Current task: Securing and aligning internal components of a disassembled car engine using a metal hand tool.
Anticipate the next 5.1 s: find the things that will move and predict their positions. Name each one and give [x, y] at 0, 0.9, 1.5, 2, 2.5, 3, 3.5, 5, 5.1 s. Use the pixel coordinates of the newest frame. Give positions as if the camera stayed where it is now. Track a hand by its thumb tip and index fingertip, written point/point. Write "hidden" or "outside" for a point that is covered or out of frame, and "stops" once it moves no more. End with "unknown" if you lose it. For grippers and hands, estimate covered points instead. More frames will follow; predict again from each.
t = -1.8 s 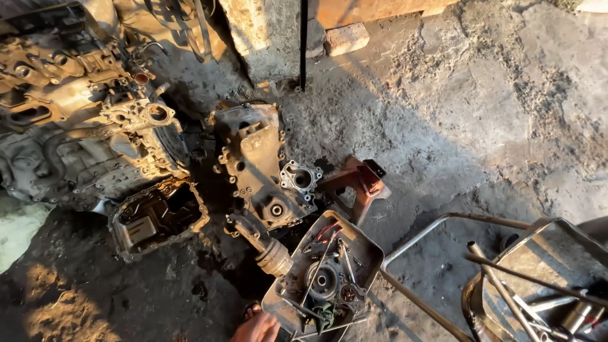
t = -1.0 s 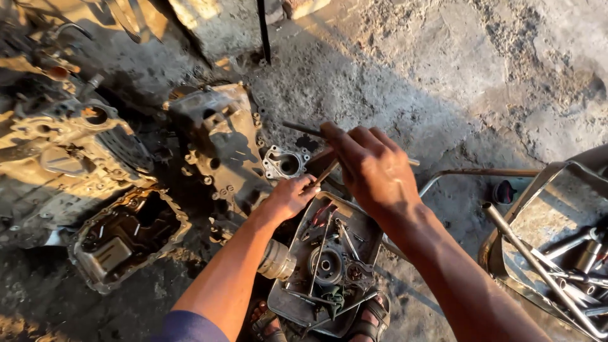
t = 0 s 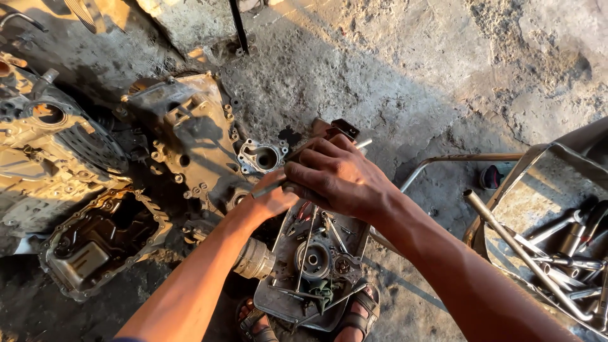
metal T-handle socket wrench: [299, 173] [321, 192] [317, 189] [316, 202] [309, 209] [318, 188] [311, 190] [308, 195] [321, 189]
left hand: [292, 188]/[295, 173] [302, 203]/[314, 157] [321, 201]/[314, 179] [319, 200]/[314, 204] [324, 196]/[316, 192] [316, 197]/[312, 171] [320, 213]/[319, 216] [328, 204]/[326, 182] [323, 189]/[320, 186]
right hand: [284, 191]/[274, 170] [316, 241]/[334, 220] [343, 206]/[351, 201] [288, 159]/[300, 160] [276, 255]/[280, 236] [336, 180]/[343, 173] [274, 185]/[280, 172] [269, 196]/[275, 179] [298, 157]/[303, 153]

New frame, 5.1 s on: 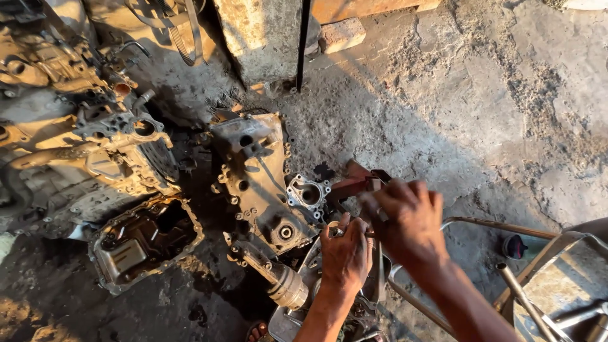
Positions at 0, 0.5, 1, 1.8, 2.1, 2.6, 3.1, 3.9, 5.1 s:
metal T-handle socket wrench: [372, 237] [370, 246] [370, 233] [374, 237] [364, 240] [375, 235] [373, 239] [369, 239] [363, 215]
left hand: [369, 236]/[367, 232] [371, 238]/[370, 230] [371, 236]/[365, 222] [371, 239]/[368, 232] [350, 240]/[370, 222] [372, 241]/[367, 227] [375, 234]/[366, 230] [373, 244]/[364, 227] [362, 236]/[365, 233]
right hand: [363, 208]/[366, 205] [348, 278]/[352, 274] [392, 252]/[398, 241] [378, 281]/[386, 286] [345, 246]/[342, 224] [370, 282]/[370, 280] [401, 224]/[405, 232] [368, 241]/[382, 231] [365, 220]/[376, 255]

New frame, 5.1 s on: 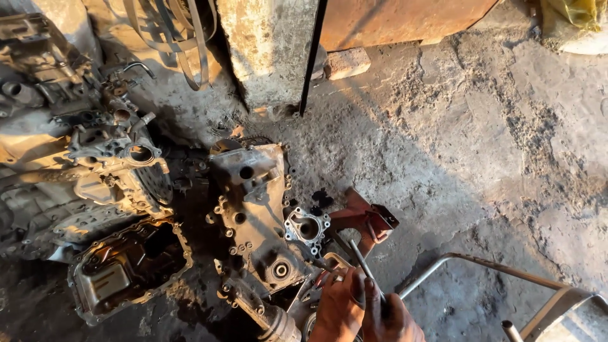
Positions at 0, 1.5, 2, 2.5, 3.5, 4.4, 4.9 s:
metal T-handle socket wrench: [365, 271] [279, 251] [245, 271] [246, 271] [259, 257] [245, 271] [248, 277]
left hand: [362, 289]/[366, 287] [293, 281]/[289, 252] [261, 266]/[258, 261] [261, 266]/[262, 261] [261, 261]/[264, 240] [264, 270]/[256, 242] [261, 263]/[253, 250]
right hand: [368, 283]/[378, 323] [288, 276]/[290, 267] [266, 288]/[276, 267] [232, 257]/[237, 229] [228, 339]/[240, 322] [229, 263]/[242, 248] [205, 326]/[223, 314]

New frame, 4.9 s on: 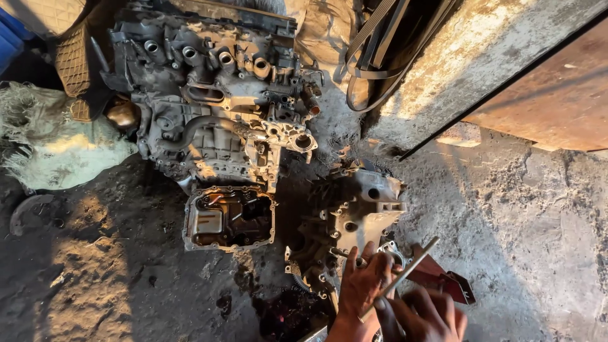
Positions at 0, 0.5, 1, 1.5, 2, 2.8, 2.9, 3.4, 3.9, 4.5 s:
metal T-handle socket wrench: [391, 281] [383, 269] [396, 280] [392, 270] [394, 283] [379, 270] [377, 272] [393, 277] [384, 273] [395, 281]
left hand: [382, 274]/[388, 262] [389, 286]/[395, 254] [398, 280]/[390, 270] [377, 264]/[382, 251] [397, 283]/[391, 271] [382, 292]/[375, 270] [391, 286]/[390, 281] [402, 282]/[388, 266] [381, 288]/[372, 268] [393, 279]/[390, 268]
right hand: [375, 302]/[381, 301] [378, 272]/[381, 253] [415, 280]/[420, 254] [362, 322]/[372, 304] [417, 228]/[409, 248] [375, 266]/[374, 256] [385, 234]/[388, 246] [433, 318]/[418, 318] [370, 235]/[373, 207] [422, 310]/[430, 282]

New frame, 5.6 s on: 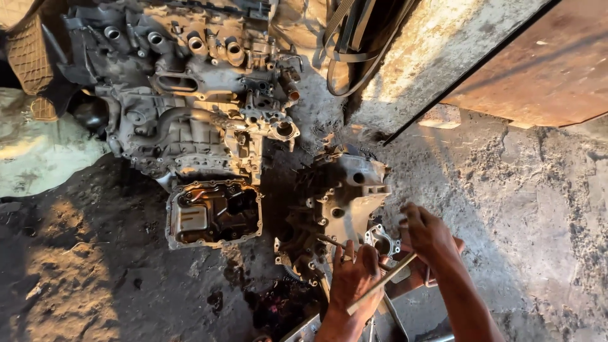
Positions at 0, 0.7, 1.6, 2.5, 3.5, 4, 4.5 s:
metal T-handle socket wrench: [385, 269] [377, 281] [372, 263] [377, 253] [370, 253] [376, 253] [379, 256]
left hand: [387, 259]/[371, 254] [372, 268]/[368, 253] [372, 266]/[364, 250] [368, 239]/[366, 253] [352, 240]/[371, 234] [387, 226]/[389, 212] [389, 239]/[390, 208]
right hand: [408, 206]/[399, 211] [384, 303]/[382, 253] [387, 284]/[402, 298] [393, 253]/[376, 278] [376, 265]/[360, 262] [367, 270]/[357, 266] [369, 276]/[360, 247]

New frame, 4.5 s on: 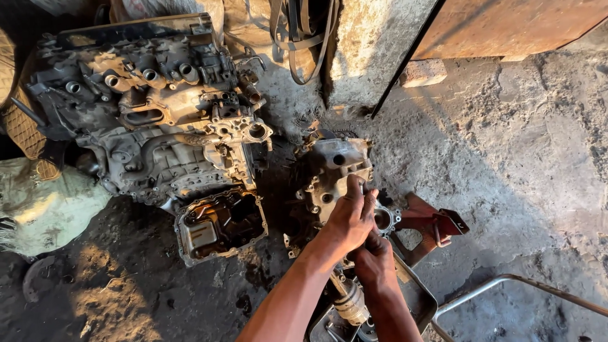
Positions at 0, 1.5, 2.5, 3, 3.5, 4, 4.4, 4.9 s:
metal T-handle socket wrench: [361, 233] [360, 257] [357, 280] [360, 290] [368, 273] [358, 276] [352, 274] [361, 283]
left hand: [373, 214]/[365, 184] [311, 270]/[330, 244] [371, 277]/[369, 263] [368, 281]/[360, 270] [377, 290]/[372, 271] [367, 270]/[361, 262] [362, 274]/[358, 259] [363, 277]/[363, 263]
right hand: [350, 254]/[338, 229] [356, 274]/[346, 277] [338, 324]/[322, 261] [378, 270]/[379, 227] outside/[321, 271] [376, 300]/[390, 254] [339, 295]/[335, 234] outside/[345, 295]

